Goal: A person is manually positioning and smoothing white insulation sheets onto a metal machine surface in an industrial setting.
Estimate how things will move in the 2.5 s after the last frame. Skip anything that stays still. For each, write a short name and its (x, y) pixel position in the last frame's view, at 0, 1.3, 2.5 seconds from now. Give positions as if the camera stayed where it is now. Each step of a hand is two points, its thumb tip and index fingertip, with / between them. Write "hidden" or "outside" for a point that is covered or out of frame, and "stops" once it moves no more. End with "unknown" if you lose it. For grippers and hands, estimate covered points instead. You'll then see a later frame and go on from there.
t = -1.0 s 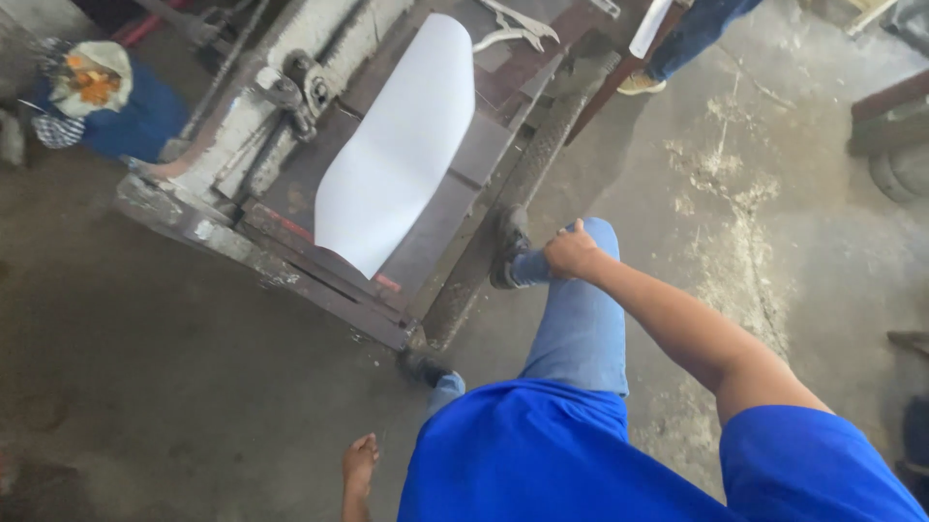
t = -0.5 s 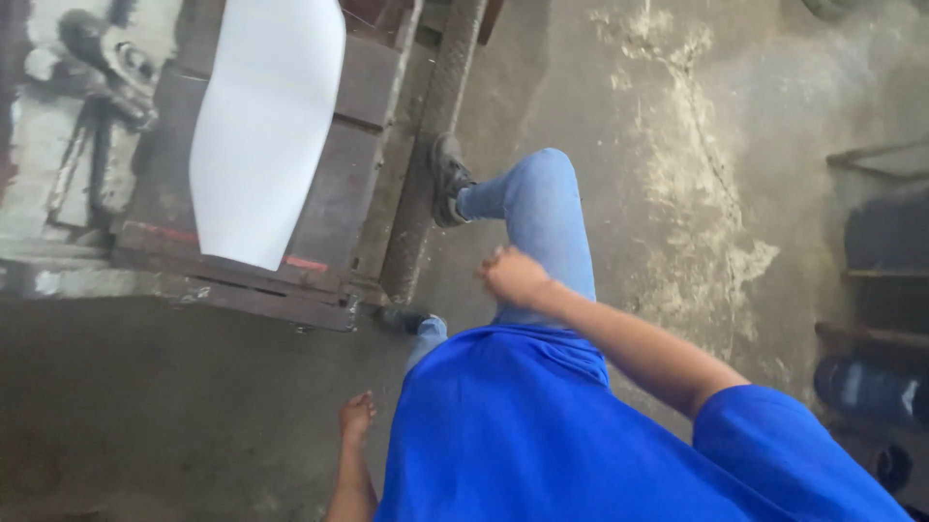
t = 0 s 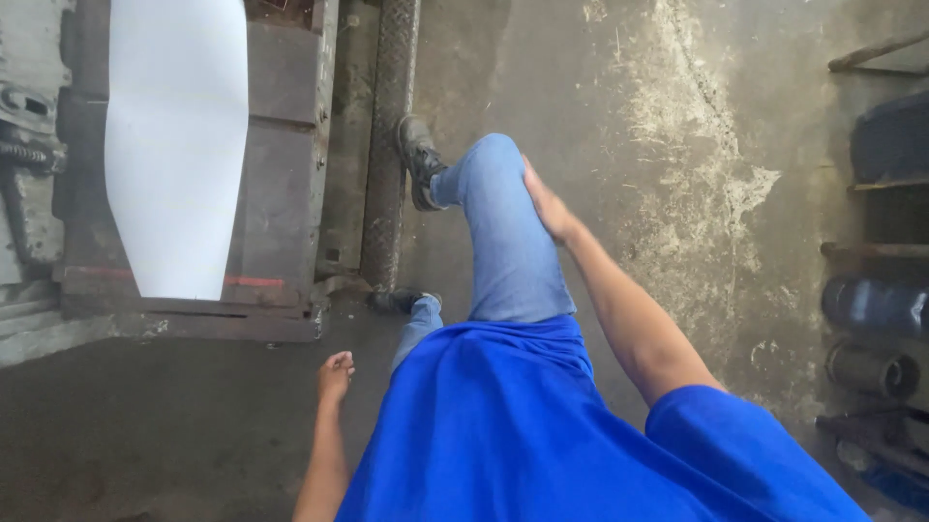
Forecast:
left hand: (352, 351)/(348, 351) (333, 475)/(333, 469) outside
right hand: (525, 169)/(519, 155) (376, 321)/(385, 316) outside

